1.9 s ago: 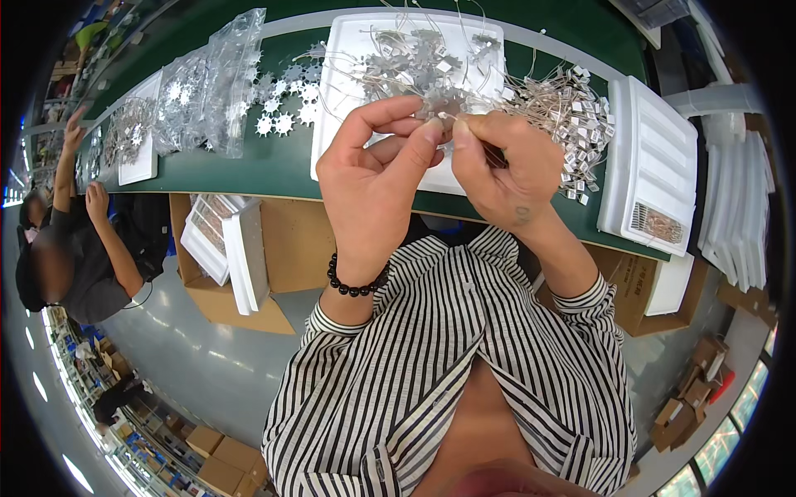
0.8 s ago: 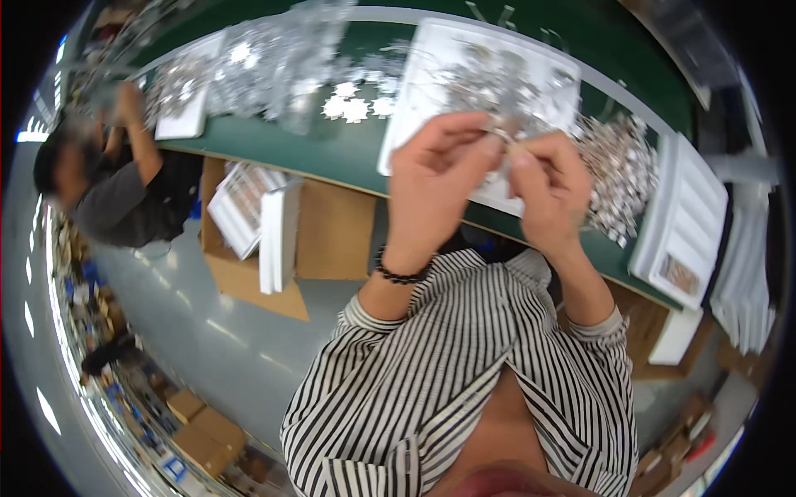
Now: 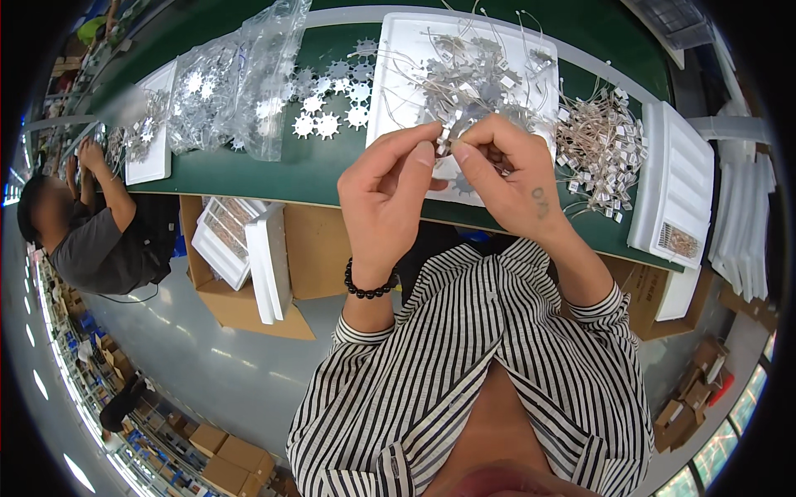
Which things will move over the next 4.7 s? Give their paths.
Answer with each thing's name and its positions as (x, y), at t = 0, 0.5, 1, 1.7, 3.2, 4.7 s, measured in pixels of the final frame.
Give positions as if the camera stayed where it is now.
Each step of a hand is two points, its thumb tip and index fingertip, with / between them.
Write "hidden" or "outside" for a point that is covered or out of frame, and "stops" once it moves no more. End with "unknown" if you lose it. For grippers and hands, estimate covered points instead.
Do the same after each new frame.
star-shaped metal plate: (445, 142) (508, 157) hidden hidden hidden hidden
white ceramic socket with wires: (445, 137) (481, 136) hidden hidden hidden hidden
star-shaped metal plate: hidden hidden hidden (343, 75) (458, 133) hidden
white ceramic socket with wires: hidden hidden hidden (537, 101) (471, 136) hidden
left hand: (440, 158)/(435, 129) (406, 111)/(398, 92) (325, 112)/(307, 99) (358, 83)/(338, 70) (465, 158)/(461, 117) (338, 47)/(327, 24)
right hand: (462, 157)/(460, 155) (488, 151)/(479, 128) (593, 91)/(589, 82) (556, 112)/(538, 96) (477, 147)/(480, 141) (630, 82)/(626, 83)

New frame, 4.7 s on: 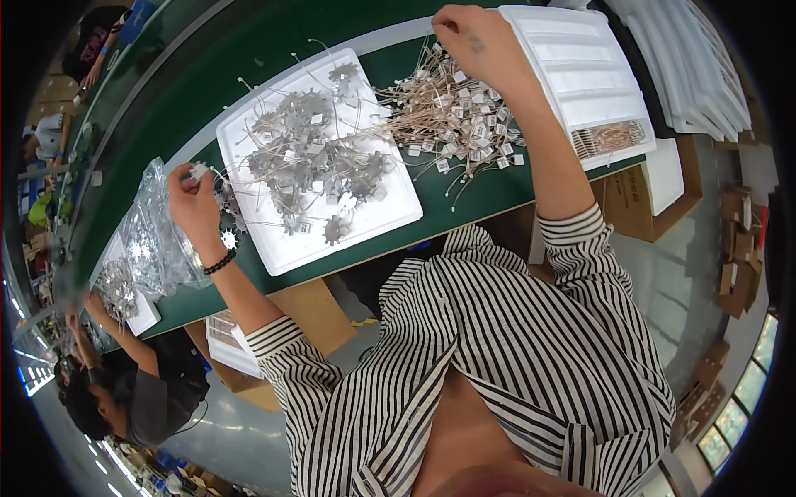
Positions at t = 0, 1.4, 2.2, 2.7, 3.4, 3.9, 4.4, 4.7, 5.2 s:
star-shaped metal plate: (199, 171) (225, 262) (264, 206) (265, 206) (304, 193) (294, 176) hidden hidden hidden
white ceramic socket with wires: hidden outside (279, 201) (283, 196) (302, 180) hidden hidden hidden hidden
left hand: (207, 177)/(191, 165) (232, 260)/(218, 250) (275, 213)/(252, 200) (284, 210)/(253, 200) (315, 211)/(288, 190) (292, 201)/(279, 173) (206, 199)/(207, 184) (223, 247)/(213, 250) (241, 236)/(232, 236)
right hand: (438, 25)/(440, 27) (394, 27)/(389, 26) (308, 198)/(303, 192) (310, 189)/(309, 184) (310, 171)/(304, 171) (322, 161)/(311, 130) (321, 130)/(314, 112) (325, 125)/(307, 125) (308, 161)/(304, 167)

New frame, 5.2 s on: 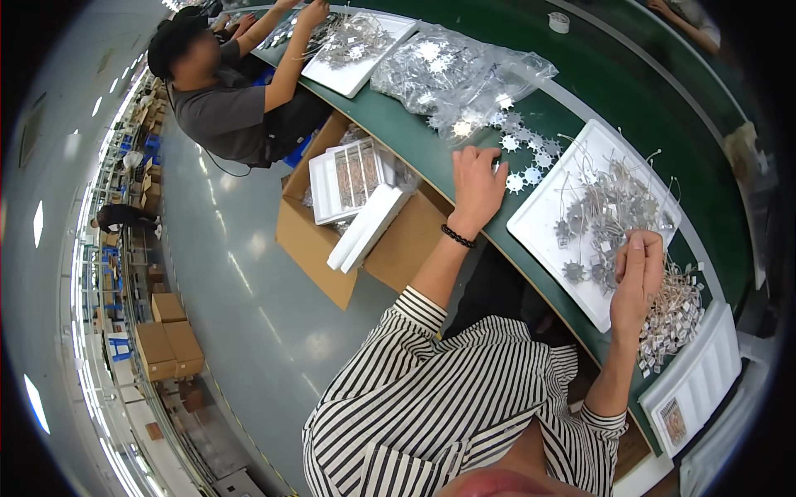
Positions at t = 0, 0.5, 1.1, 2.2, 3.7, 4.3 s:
star-shaped metal plate: hidden (492, 173) (567, 218) (575, 232) hidden hidden
white ceramic socket with wires: hidden (607, 239) (570, 221) (582, 233) hidden hidden
star-shaped metal plate: hidden hidden hidden hidden (462, 164) (492, 160)
left hand: (503, 166)/(496, 154) (504, 180)/(497, 163) (557, 217)/(552, 191) (563, 234)/(565, 216) (462, 170)/(450, 155) (485, 169)/(473, 148)
right hand: (636, 237)/(626, 231) (618, 243)/(616, 237) (571, 240)/(574, 245) (576, 248)/(575, 245) (685, 288)/(688, 282) (665, 311)/(666, 312)

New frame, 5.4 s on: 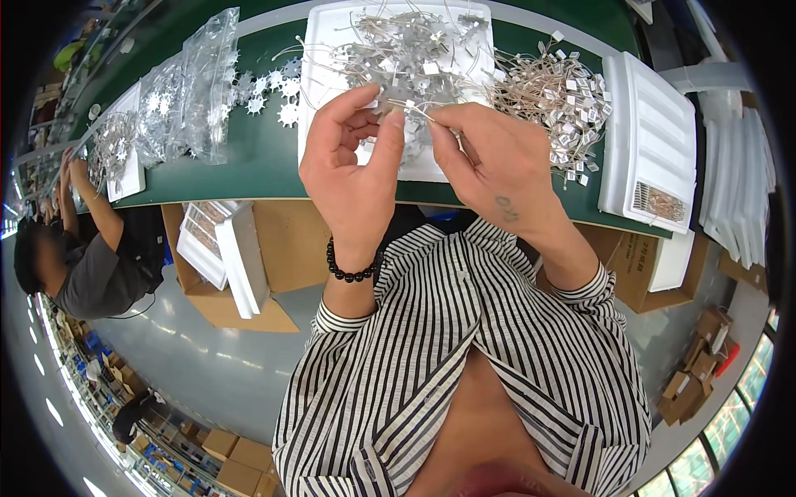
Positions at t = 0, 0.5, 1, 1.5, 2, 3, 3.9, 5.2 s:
star-shaped metal plate: (389, 106) (421, 130) (475, 100) hidden hidden hidden hidden hidden
white ceramic socket with wires: (415, 109) (416, 129) hidden hidden hidden hidden hidden hidden
star-shaped metal plate: hidden hidden hidden hidden hidden (331, 82) (399, 78) hidden
white ceramic socket with wires: hidden hidden hidden hidden hidden (336, 84) (407, 72) hidden
left hand: (399, 122)/(373, 91) (413, 142)/(406, 111) (343, 46)/(336, 29) (270, 125)/(252, 115) (282, 84)/(262, 68) (344, 103)/(315, 74) (381, 109)/(380, 79) (284, 125)/(262, 118)
right hand: (440, 124)/(435, 118) (437, 148)/(433, 136) (457, 110)/(461, 61) (548, 81)/(552, 67) (620, 51)/(604, 30) (361, 101)/(364, 103) (399, 96)/(391, 83) (562, 138)/(575, 107)

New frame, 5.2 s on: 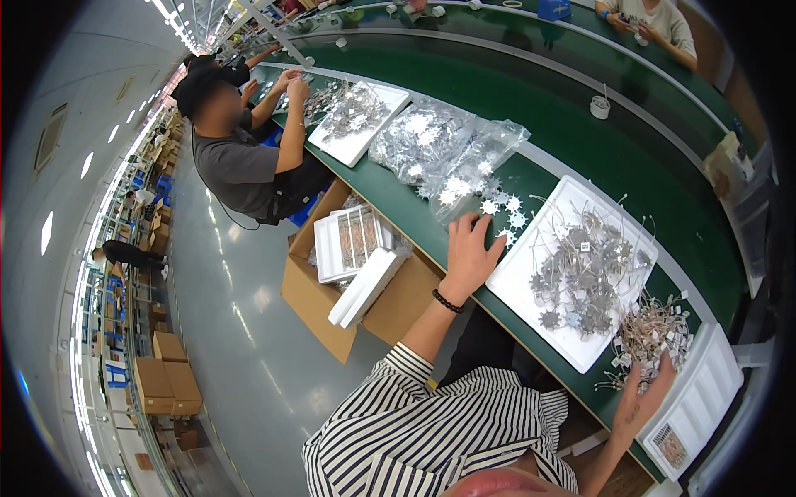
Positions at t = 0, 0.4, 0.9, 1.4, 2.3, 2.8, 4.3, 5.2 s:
star-shaped metal plate: hidden hidden (482, 218) (592, 286) (578, 294) (577, 304) hidden hidden
white ceramic socket with wires: hidden hidden (683, 322) (617, 306) (601, 303) (591, 307) hidden hidden
star-shaped metal plate: hidden hidden hidden hidden hidden hidden (496, 204) (574, 219)
left hand: (496, 235)/(486, 216) (487, 241)/(487, 225) (488, 228)/(481, 214) (590, 302)/(590, 268) (584, 307)/(587, 273) (578, 317)/(588, 287) (501, 217)/(490, 201) (555, 211)/(566, 209)
right hand: (643, 367)/(664, 351) (645, 350)/(652, 341) (682, 335)/(682, 327) (620, 325)/(628, 319) (606, 326)/(611, 321) (596, 319)/(600, 311) (655, 294)/(657, 292) (605, 270)/(604, 269)

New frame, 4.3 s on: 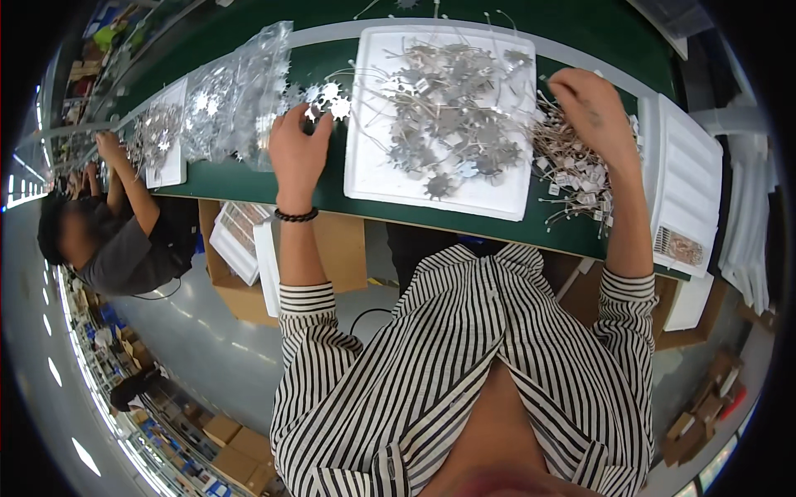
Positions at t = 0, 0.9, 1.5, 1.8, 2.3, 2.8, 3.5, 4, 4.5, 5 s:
star-shaped metal plate: (312, 112) (367, 73) (416, 103) (458, 97) (470, 56) hidden hidden hidden hidden hidden
white ceramic socket with wires: hidden (424, 85) (416, 95) (473, 91) (486, 60) hidden hidden hidden hidden hidden
star-shaped metal plate with attached wires: (407, 2) (407, 2) (407, 2) (407, 2) (314, 17) (272, 31) (258, 18) (252, 24) stops
star-shaped metal plate: hidden hidden hidden hidden hidden hidden hidden (301, 105) (309, 63) (426, 104)
white ceramic socket with wires: hidden hidden hidden hidden hidden hidden hidden hidden (628, 146) (452, 113)
left hand: (324, 121)/(307, 113) (331, 84)/(351, 70) (388, 118)/(387, 94) (433, 102)/(431, 68) outside (236, 49)/(240, 38) outside (317, 105)/(300, 88) (322, 78)/(311, 62) (427, 131)/(407, 92)
right hand: (557, 91)/(557, 88) (444, 106)/(442, 104) (447, 113)/(444, 106) (455, 115)/(446, 82) (488, 83)/(487, 51) (613, 161)/(607, 134) (619, 132)/(616, 123) (612, 111)/(611, 107) (649, 79)/(641, 74) (474, 137)/(473, 134)

